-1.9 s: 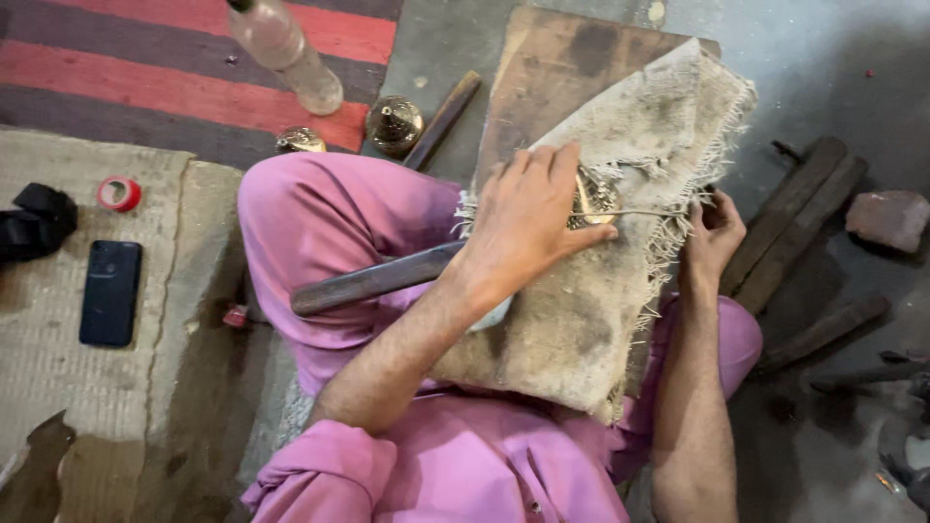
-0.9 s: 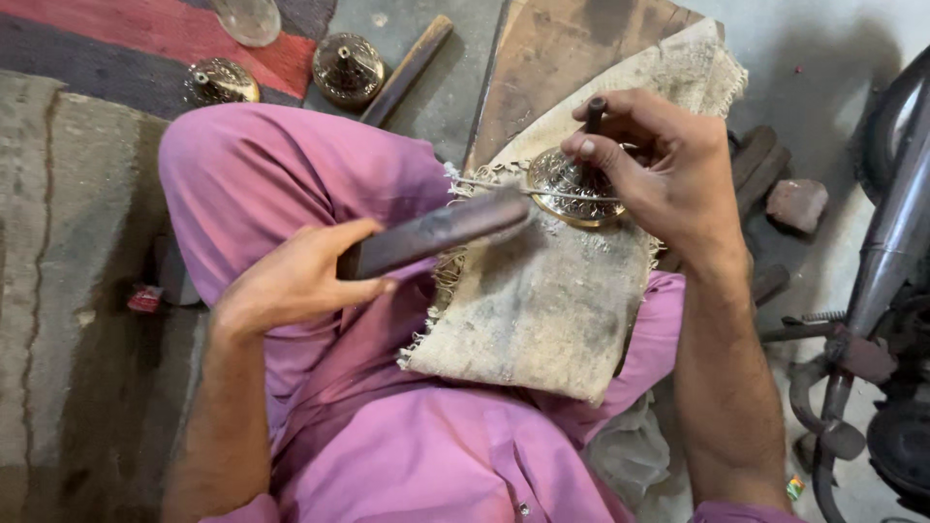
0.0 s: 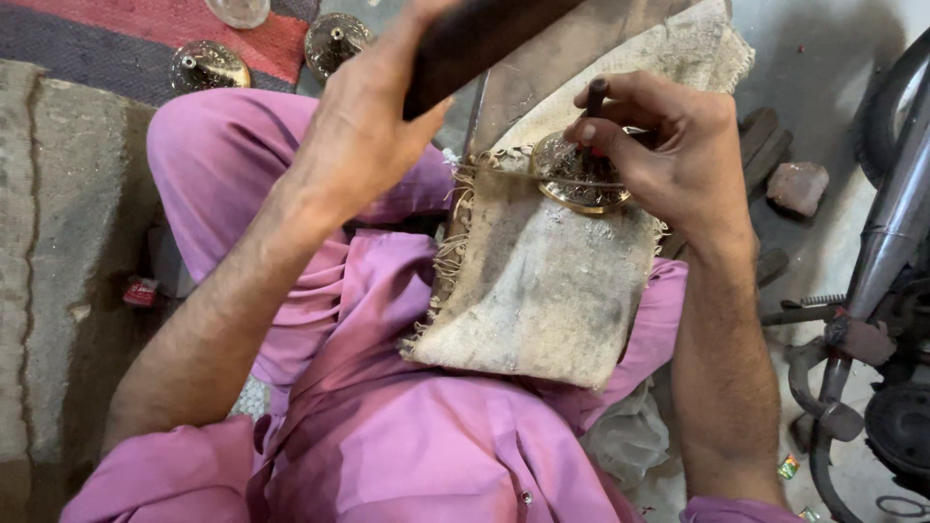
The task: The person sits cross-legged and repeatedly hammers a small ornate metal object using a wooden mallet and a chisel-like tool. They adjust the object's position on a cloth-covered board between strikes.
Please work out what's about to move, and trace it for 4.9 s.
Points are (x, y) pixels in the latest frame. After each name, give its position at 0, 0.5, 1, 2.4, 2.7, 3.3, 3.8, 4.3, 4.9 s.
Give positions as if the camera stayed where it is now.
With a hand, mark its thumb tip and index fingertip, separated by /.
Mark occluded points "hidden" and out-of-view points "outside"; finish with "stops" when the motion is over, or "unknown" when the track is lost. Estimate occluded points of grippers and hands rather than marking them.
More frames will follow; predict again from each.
dark wooden mallet stick: (443, 61) (440, 51) (451, 67) (463, 62) (469, 68) (412, 107) (457, 61) (472, 72) (474, 63)
small dark metal chisel: (590, 121) (596, 113) (598, 107) (625, 111) (623, 117) (627, 119) stops
left hand: (447, 100)/(449, 4) (443, 98)/(445, 1) (425, 74)/outside (476, 114)/(471, 10) (518, 145)/(486, 48) (418, 109)/(485, 30) (497, 103)/(501, 2) (451, 90)/(532, 10) (466, 91)/(524, 9)
right hand: (591, 122)/(588, 97) (586, 116)/(596, 88) (591, 107)/(595, 77) (614, 109)/(613, 78) (615, 121)/(612, 94) (621, 121)/(618, 97) stops

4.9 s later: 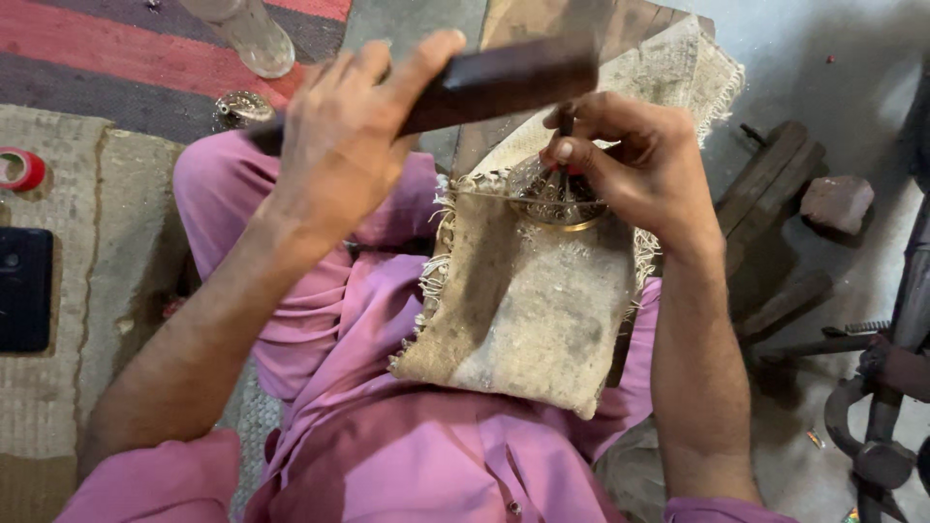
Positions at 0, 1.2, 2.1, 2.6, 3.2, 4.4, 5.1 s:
dark wooden mallet stick: (433, 97) (416, 89) (457, 87) (472, 88) (480, 80) (408, 186) (354, 258)
small dark metal chisel: (564, 148) (583, 149) (590, 144) (587, 142) (589, 141) (667, 108) (705, 140)
left hand: (404, 124)/(441, 47) (465, 146)/(431, 82) (458, 138)/(450, 39) (445, 127)/(484, 44) (452, 117)/(496, 32) (412, 215)/(437, 150) (576, 246)/(585, 149)
right hand: (559, 148)/(558, 125) (583, 154)/(575, 132) (587, 151)/(586, 129) (583, 150)/(585, 135) (583, 147)/(584, 129) (665, 106)/(656, 94) (696, 136)/(704, 113)

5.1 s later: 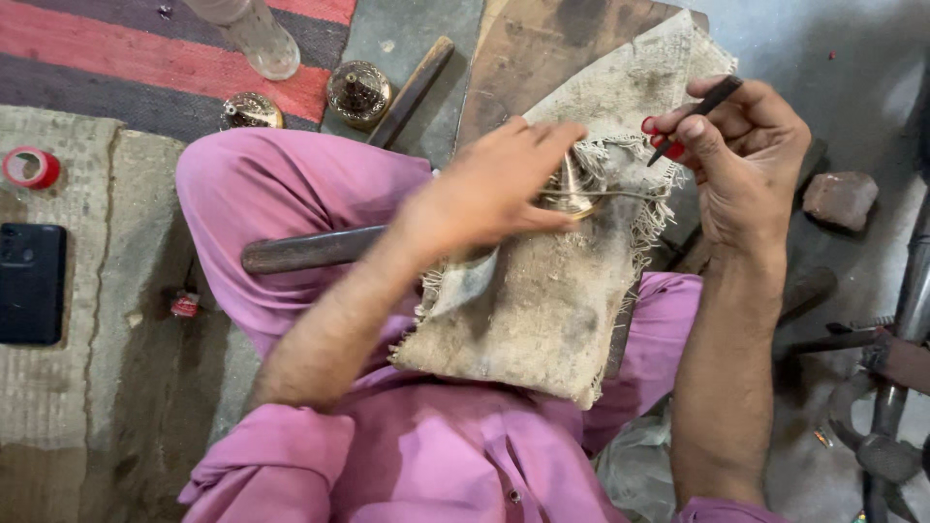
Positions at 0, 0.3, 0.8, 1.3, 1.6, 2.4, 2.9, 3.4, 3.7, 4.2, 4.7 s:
dark wooden mallet stick: (356, 244) (356, 244) (368, 237) (422, 128) (390, 126) (412, 101) (401, 83) (420, 96) (409, 77) (408, 95) (400, 115)
small dark metal chisel: (695, 119) (585, 127) (545, 133) (544, 144) (550, 131) (544, 137) (544, 134) (548, 137) (543, 135) (535, 137) (554, 135)
left hand: (570, 229)/(577, 132) (534, 220)/(562, 107) (356, 271)/(361, 232) (411, 153)/(397, 77) (376, 150)/(394, 69) (391, 136)/(414, 46) (401, 121)/(408, 40) (390, 126)/(425, 40) (392, 125)/(414, 34) (384, 121)/(401, 28) (441, 181)/(399, 109)
right hand: (685, 116)/(692, 93) (585, 133)/(583, 108) (543, 139)/(533, 110) (540, 147)/(538, 121) (541, 137)/(539, 110) (540, 133)/(538, 107) (537, 134)/(537, 103) (540, 136)/(537, 106) (538, 137)/(533, 111) (533, 143)/(531, 116) (554, 147)/(552, 125)

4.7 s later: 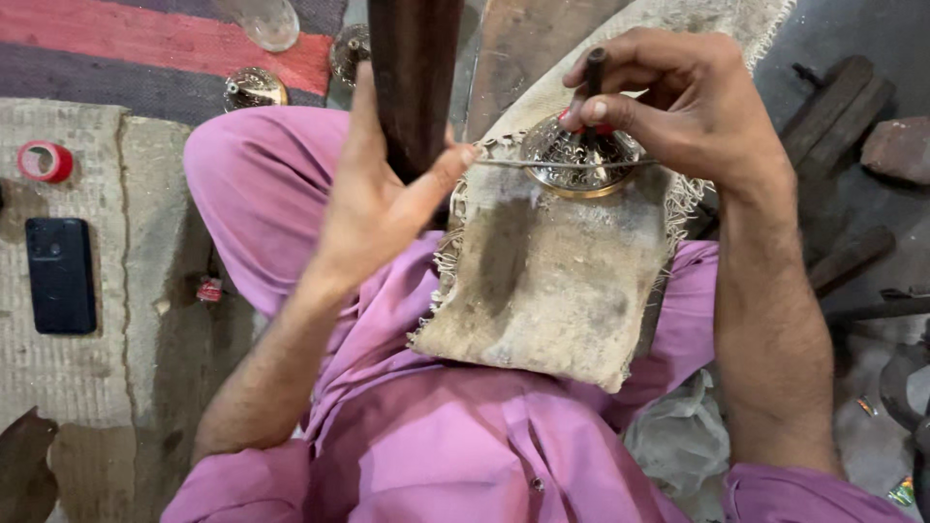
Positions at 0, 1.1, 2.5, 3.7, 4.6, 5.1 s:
dark wooden mallet stick: (416, 84) (446, 83) (487, 45) (470, 17) (380, 245) (380, 245)
small dark metal chisel: (591, 96) (601, 110) (603, 98) (614, 93) (765, 75) (639, 84)
left hand: (465, 158)/(413, 78) (414, 116)/(453, 19) (457, 82)/outside (456, 67)/outside (644, 191)/(600, 84) (570, 199)/(600, 67)
right hand: (592, 110)/(588, 84) (597, 119)/(594, 97) (597, 106)/(599, 79) (610, 101)/(601, 76) (763, 68)/(768, 52) (635, 95)/(636, 72)

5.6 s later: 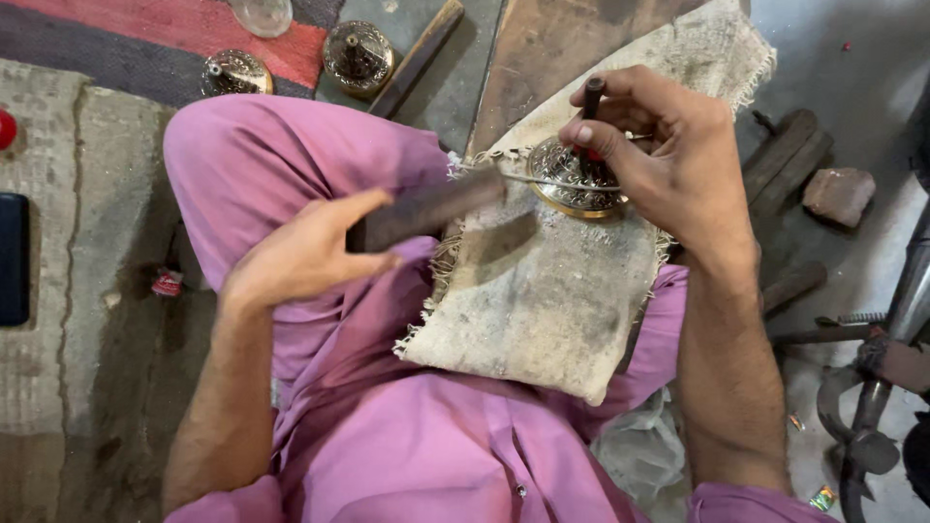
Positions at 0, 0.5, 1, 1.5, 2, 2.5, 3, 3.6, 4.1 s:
dark wooden mallet stick: (385, 228) (438, 78) (430, 79) (441, 67) (458, 67) (469, 59) (448, 82) (462, 96) (454, 68)
small dark metal chisel: (589, 119) (578, 126) (586, 118) (586, 116) (590, 115) (594, 117) (601, 116) (599, 138) (610, 121)
left hand: (397, 262)/(395, 210) (418, 130)/(422, 32) (438, 120)/(422, 24) (445, 108)/outside (414, 100)/(464, 10) (466, 107)/outside (420, 117)/(461, 19) (423, 117)/(472, 38) (471, 106)/(457, 13)
right hand: (581, 126)/(584, 96) (580, 133)/(578, 103) (583, 125)/(590, 97) (585, 117)/(586, 91) (587, 121)/(589, 88) (585, 124)/(586, 87) (596, 117)/(595, 88) (599, 137)/(592, 113) (604, 126)/(604, 97)

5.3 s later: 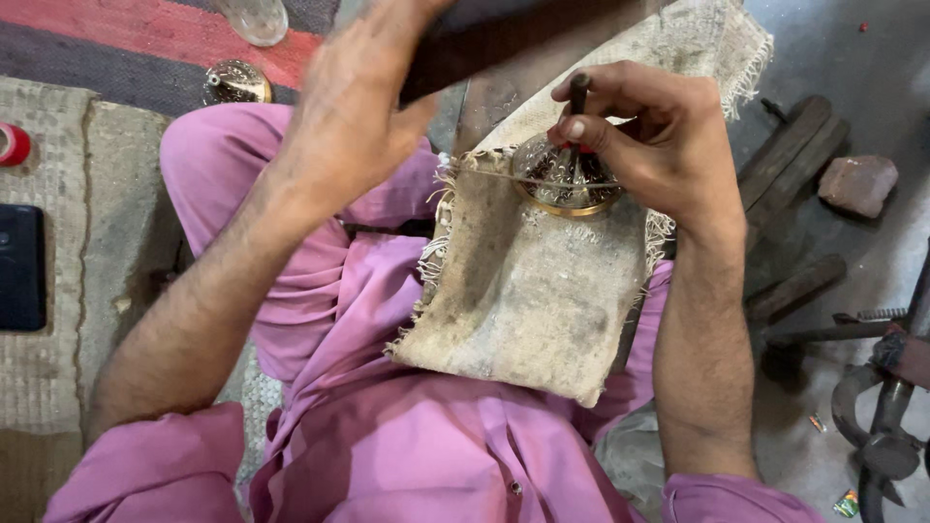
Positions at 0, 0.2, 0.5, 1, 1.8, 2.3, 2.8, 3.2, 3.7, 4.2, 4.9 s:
dark wooden mallet stick: (465, 52) (472, 46) (454, 63) (434, 70) (444, 66) (421, 69) (458, 60) (462, 55) (466, 57) (465, 29) (410, 105)
small dark metal chisel: (575, 118) (578, 117) (579, 124) (586, 122) (590, 133) (592, 128) (591, 125) (596, 123) (597, 121) (597, 118) (685, 89)
left hand: (433, 92)/outside (438, 86)/outside (412, 92)/(464, 4) (405, 93)/(449, 10) (438, 107)/(469, 16) (447, 106)/(425, 7) (444, 99)/(465, 11) (464, 94)/outside (422, 83)/(467, 1) (460, 77)/outside (401, 155)/(406, 66)
right hand: (569, 121)/(566, 89) (571, 123)/(568, 92) (574, 125)/(568, 96) (580, 132)/(575, 104) (592, 145)/(587, 127) (589, 137)/(587, 114) (585, 135)/(586, 114) (590, 133)/(592, 116) (594, 135)/(586, 106) (593, 131)/(585, 105) (698, 86)/(681, 67)

